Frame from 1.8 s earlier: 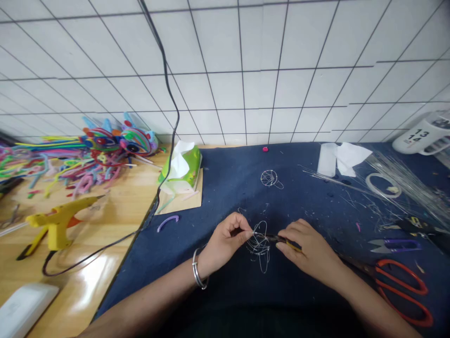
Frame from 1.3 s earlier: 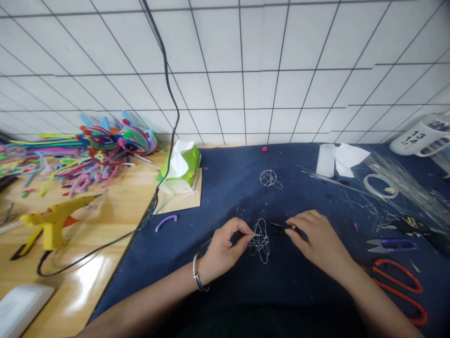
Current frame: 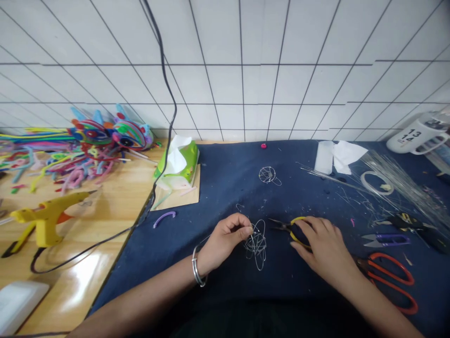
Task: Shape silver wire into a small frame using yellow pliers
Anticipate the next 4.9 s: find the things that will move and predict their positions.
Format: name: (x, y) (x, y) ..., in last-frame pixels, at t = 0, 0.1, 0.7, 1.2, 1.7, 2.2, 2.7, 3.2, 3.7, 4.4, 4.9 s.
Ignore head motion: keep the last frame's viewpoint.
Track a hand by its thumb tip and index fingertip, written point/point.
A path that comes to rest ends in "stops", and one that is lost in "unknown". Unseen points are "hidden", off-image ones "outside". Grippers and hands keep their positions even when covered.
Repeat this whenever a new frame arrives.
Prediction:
yellow-handled pliers: (290, 228) (291, 229) (290, 227) (298, 225) (273, 231) (272, 236) (271, 231) (269, 233) (272, 239) (269, 233) (270, 235)
silver wire frame: (257, 243) (255, 241) (254, 238) (253, 234) (255, 238) (252, 245) (251, 247) (249, 251) stops
right hand: (297, 241)/(296, 223) (309, 246)/(307, 227) (297, 233)/(291, 217) (300, 229)/(298, 221) (280, 233)/(277, 230) (280, 235)/(281, 236) (280, 231)/(275, 226) (280, 233)/(274, 228) (283, 238)/(277, 236) (283, 231)/(276, 231) (283, 235)/(274, 233)

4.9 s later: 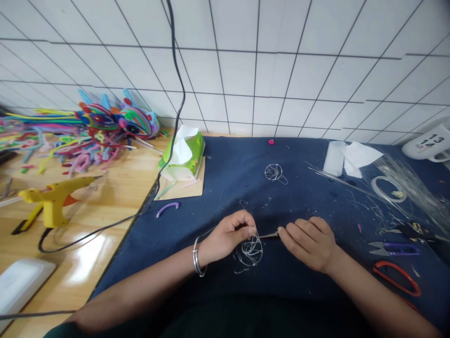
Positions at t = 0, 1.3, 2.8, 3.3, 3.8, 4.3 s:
yellow-handled pliers: (275, 236) (268, 223) (270, 227) stops
silver wire frame: (250, 251) (253, 228) (255, 229) stops
left hand: (256, 228)/(254, 232) (247, 217)/(248, 222) (251, 219)/(251, 222) (256, 224)/(255, 230) (254, 225)/(254, 230) (249, 225)/(248, 233)
right hand: (288, 236)/(279, 234) (276, 230)/(275, 224) (278, 234)/(277, 229) (278, 234)/(277, 229) stops

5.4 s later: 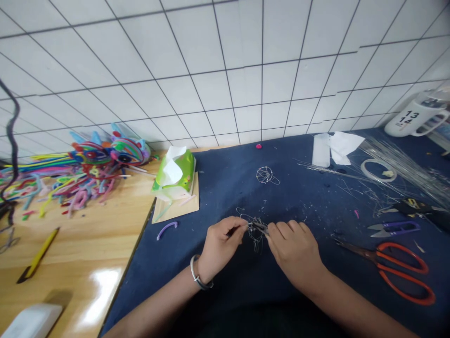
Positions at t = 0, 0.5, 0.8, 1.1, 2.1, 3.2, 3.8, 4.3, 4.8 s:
yellow-handled pliers: (263, 229) (262, 229) (262, 229) (261, 230) (265, 231) (280, 239) (263, 224) (263, 230) (267, 225)
silver wire frame: (254, 232) (254, 233) (254, 234) (254, 235) (248, 222) (236, 228) (233, 227) (233, 232) (232, 234)
left hand: (245, 228)/(248, 226) (242, 233)/(247, 236) (241, 233)/(245, 237) (241, 234)/(244, 238) (239, 216)/(243, 221) (227, 218)/(239, 214) (228, 211)/(237, 210) (230, 219)/(239, 217) (227, 218)/(234, 221)
right hand: (274, 235)/(270, 229) (273, 236)/(269, 229) (272, 236)/(268, 229) (274, 236)/(268, 230) (272, 233)/(269, 227) (290, 251)/(278, 233) (266, 231)/(258, 220) (269, 236)/(258, 225) (270, 232)/(262, 222)

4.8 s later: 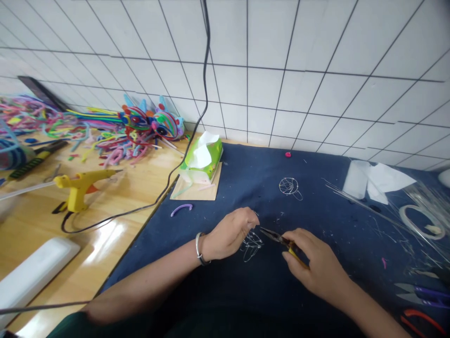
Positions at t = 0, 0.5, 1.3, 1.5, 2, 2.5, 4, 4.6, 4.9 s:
silver wire frame: (252, 243) (253, 245) (261, 239) (260, 240) (255, 241) (254, 240) (252, 242) stops
left hand: (250, 224)/(256, 229) (252, 230)/(261, 233) (260, 229)/(260, 228) (258, 225)/(262, 231) (259, 229)/(261, 233) (257, 227)/(260, 230) (256, 230)/(260, 233) stops

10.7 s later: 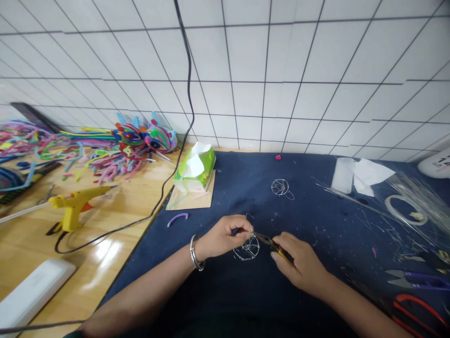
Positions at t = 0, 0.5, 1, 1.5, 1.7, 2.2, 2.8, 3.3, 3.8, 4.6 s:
right hand: (277, 255)/(274, 252) (280, 253)/(276, 244) (279, 255)/(277, 247) (279, 254)/(278, 249) (281, 255)/(278, 247) (284, 254)/(280, 245) (282, 255)/(281, 250) (281, 254)/(279, 249) stops

